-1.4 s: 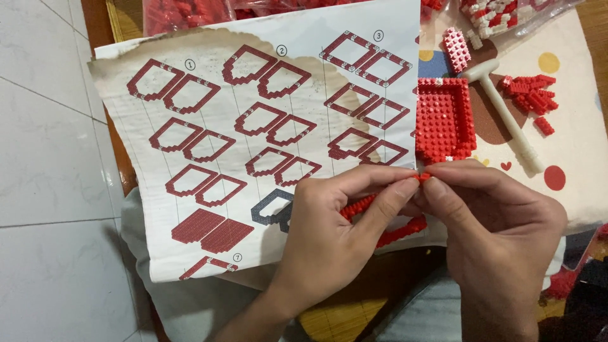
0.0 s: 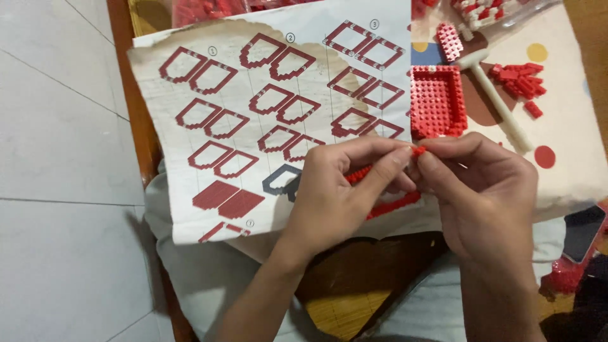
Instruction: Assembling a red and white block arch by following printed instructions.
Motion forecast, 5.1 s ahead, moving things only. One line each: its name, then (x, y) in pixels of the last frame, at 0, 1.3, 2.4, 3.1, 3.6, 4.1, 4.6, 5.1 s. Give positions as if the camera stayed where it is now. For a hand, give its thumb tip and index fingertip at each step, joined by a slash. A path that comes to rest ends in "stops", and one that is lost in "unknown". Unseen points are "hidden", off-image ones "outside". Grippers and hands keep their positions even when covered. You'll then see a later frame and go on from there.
red and white block arch: (382, 195) (378, 200) (369, 212) (384, 224) (380, 225) (375, 223) (374, 205) (371, 202)
left hand: (408, 156)/(417, 158) (398, 160)/(402, 156) (422, 189)/(412, 177) (431, 215)/(412, 189) (419, 193)/(407, 192) (410, 176)/(406, 168) (389, 137)/(390, 136) (373, 131)/(379, 132)
right hand: (422, 159)/(429, 147) (396, 134)/(406, 145) (416, 153)/(409, 154) (428, 161)/(417, 156) (418, 167)/(416, 165) (401, 171)/(403, 167) (462, 127)/(459, 123) outside

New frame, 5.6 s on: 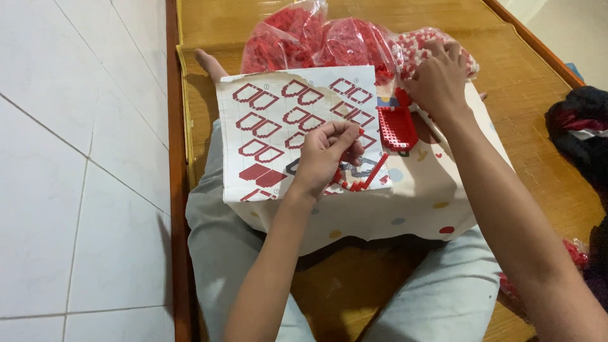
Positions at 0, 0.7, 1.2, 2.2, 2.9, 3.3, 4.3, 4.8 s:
right hand: (407, 79)/(419, 86) (396, 78)/(416, 88) (440, 80)/(432, 79) (410, 82)/(399, 71) (377, 88)/(370, 87) (381, 83)/(384, 81) (435, 77)/(436, 80) (440, 88)/(442, 95)

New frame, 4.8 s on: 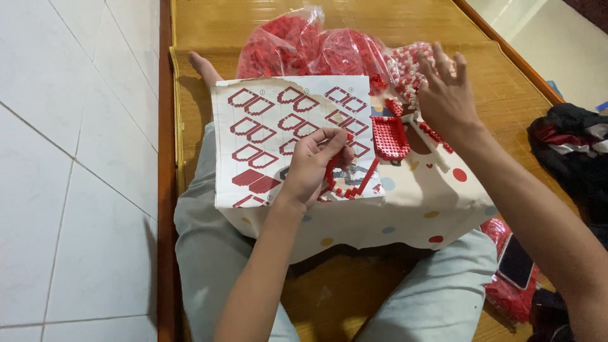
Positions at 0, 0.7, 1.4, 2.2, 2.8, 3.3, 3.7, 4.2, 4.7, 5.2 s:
red and white block arch: (350, 181) (350, 181) (352, 182) (362, 183) (364, 180) (369, 187) (368, 195) (369, 193) (375, 189) (371, 182)
small red block: hidden hidden (380, 130) (368, 143) (368, 146) hidden hidden hidden (390, 146) (384, 146)
left hand: (344, 134)/(349, 138) (344, 134)/(350, 139) (351, 135)/(354, 131) (367, 142)/(370, 144) (362, 143)/(366, 143) (369, 151)/(371, 149) (378, 156)/(379, 153) (375, 157)/(373, 136) (375, 155)/(376, 152) (372, 149)/(372, 147)
right hand: (431, 101)/(433, 107) (423, 104)/(423, 111) (374, 139)/(382, 126) (372, 143)/(367, 141) (374, 138)/(375, 137) (415, 167)/(411, 165) (375, 159)/(371, 148) (394, 146)/(404, 136) (392, 143)/(395, 134) (391, 144)/(388, 134)

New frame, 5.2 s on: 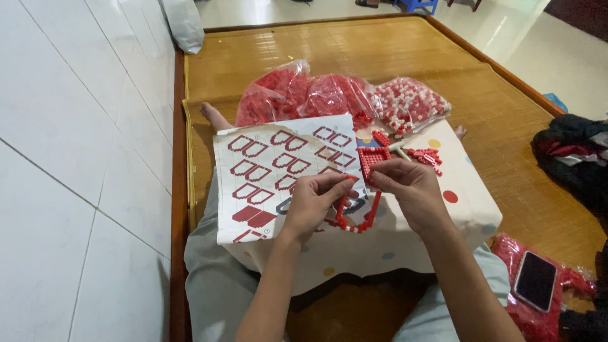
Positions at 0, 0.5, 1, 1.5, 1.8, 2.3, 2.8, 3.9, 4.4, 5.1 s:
red and white block arch: (356, 212) (353, 213) (353, 214) (354, 215) (354, 216) (354, 215) (353, 216) (354, 218) (358, 219) (342, 219)
small red block: (368, 177) (360, 182) (358, 183) (356, 182) (357, 182) (357, 183) (357, 184) (356, 183) (358, 186) hidden
right hand: (373, 175)/(371, 166) (362, 183)/(361, 176) (360, 184)/(360, 178) (360, 185)/(360, 178) (358, 185)/(358, 179) (360, 185)/(361, 177) (361, 186)/(360, 178) (354, 189)/(355, 182) (357, 193)/(360, 186) (385, 170)/(385, 164)

